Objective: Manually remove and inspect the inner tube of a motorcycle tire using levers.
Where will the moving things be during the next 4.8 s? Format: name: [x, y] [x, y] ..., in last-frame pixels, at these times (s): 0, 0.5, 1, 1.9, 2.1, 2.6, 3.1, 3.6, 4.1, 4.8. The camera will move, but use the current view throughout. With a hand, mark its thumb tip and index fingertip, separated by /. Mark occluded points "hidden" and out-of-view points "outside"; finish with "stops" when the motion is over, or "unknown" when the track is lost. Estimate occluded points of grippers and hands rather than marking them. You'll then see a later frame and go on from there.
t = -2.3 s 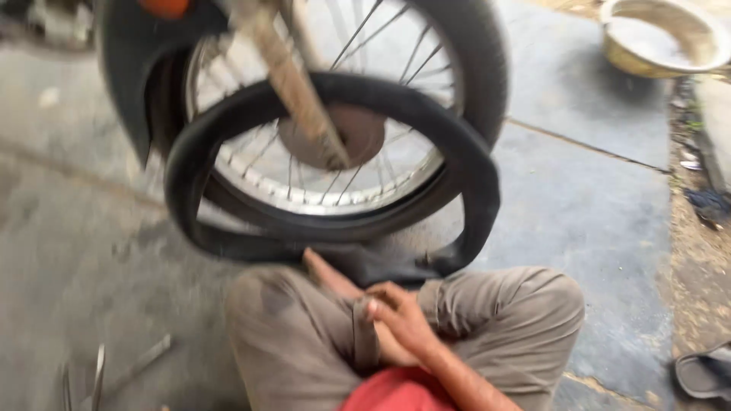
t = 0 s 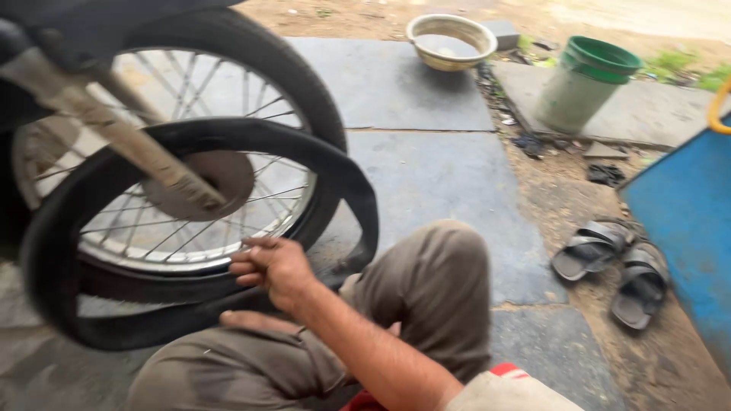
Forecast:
black rubber inner tube: [361, 205] [361, 205] [361, 205] [358, 201] [342, 178] [345, 190] [341, 183] [358, 193] [382, 214] [383, 215]
small metal valve tool: [244, 247] [265, 226] hidden hidden hidden hidden hidden hidden [302, 289] [305, 291]
right hand: [254, 246]/[244, 241] [268, 213]/[264, 211] [259, 217]/[265, 207] [299, 189]/[284, 186] [268, 138]/[249, 111] [281, 144]/[279, 128] [364, 141]/[369, 144] [320, 233]/[322, 232] [303, 273]/[297, 277] [309, 289]/[305, 288]

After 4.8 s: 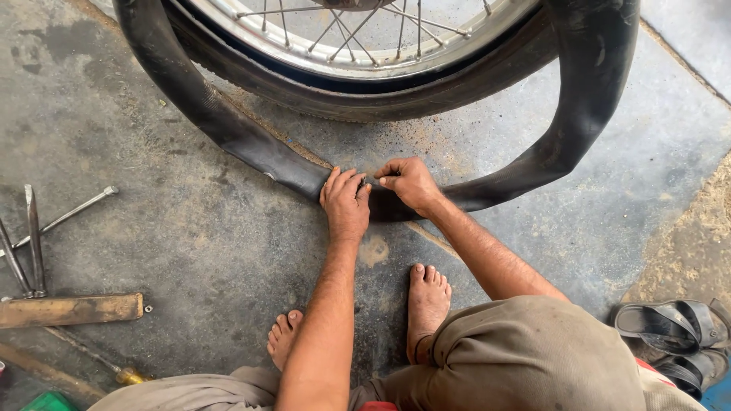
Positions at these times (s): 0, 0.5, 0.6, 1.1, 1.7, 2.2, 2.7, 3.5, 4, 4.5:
black rubber inner tube: [525, 174] [522, 173] [524, 173] [522, 171] [524, 165] [524, 167] [527, 164] [532, 161] [535, 157] [512, 200]
small metal valve tool: [375, 179] [371, 181] [367, 177] [364, 179] [379, 170] [382, 169] [366, 169] [360, 168] [359, 170] [379, 160]
left hand: [369, 188]/[364, 178] [367, 188]/[363, 178] [367, 189]/[363, 180] [366, 189]/[363, 183] [363, 187]/[362, 173] [365, 184]/[362, 174] [365, 184]/[362, 174] [367, 179]/[363, 172] [366, 179]/[360, 165] [380, 168]/[373, 162]
right hand: [380, 180]/[377, 175] [376, 171]/[371, 167] [372, 172]/[366, 169] [371, 184]/[361, 162] [383, 168]/[375, 156] [381, 174]/[373, 162] [369, 165]/[366, 162] [360, 166]/[362, 163] [357, 160]/[372, 160] [384, 155]/[389, 153]

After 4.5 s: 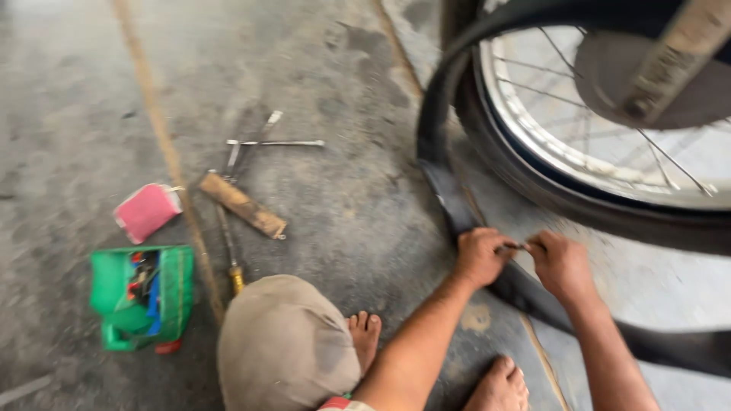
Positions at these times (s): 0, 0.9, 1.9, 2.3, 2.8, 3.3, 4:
black rubber inner tube: [651, 346] [446, 148] outside [728, 362] [709, 356] outside outside
small metal valve tool: [521, 245] [515, 252] hidden hidden hidden [506, 263] [504, 263]
left hand: [517, 252]/[514, 244] [518, 260]/[515, 255] [515, 262]/[516, 254] [507, 267]/[508, 256] [496, 266]/[501, 258] [507, 267]/[501, 261] [509, 267]/[510, 259]
right hand: [529, 244]/[532, 245] [518, 252]/[528, 253] [521, 258]/[533, 264] [514, 267]/[525, 266] [509, 265]/[519, 268] [517, 265]/[521, 254] [519, 268]/[529, 263]

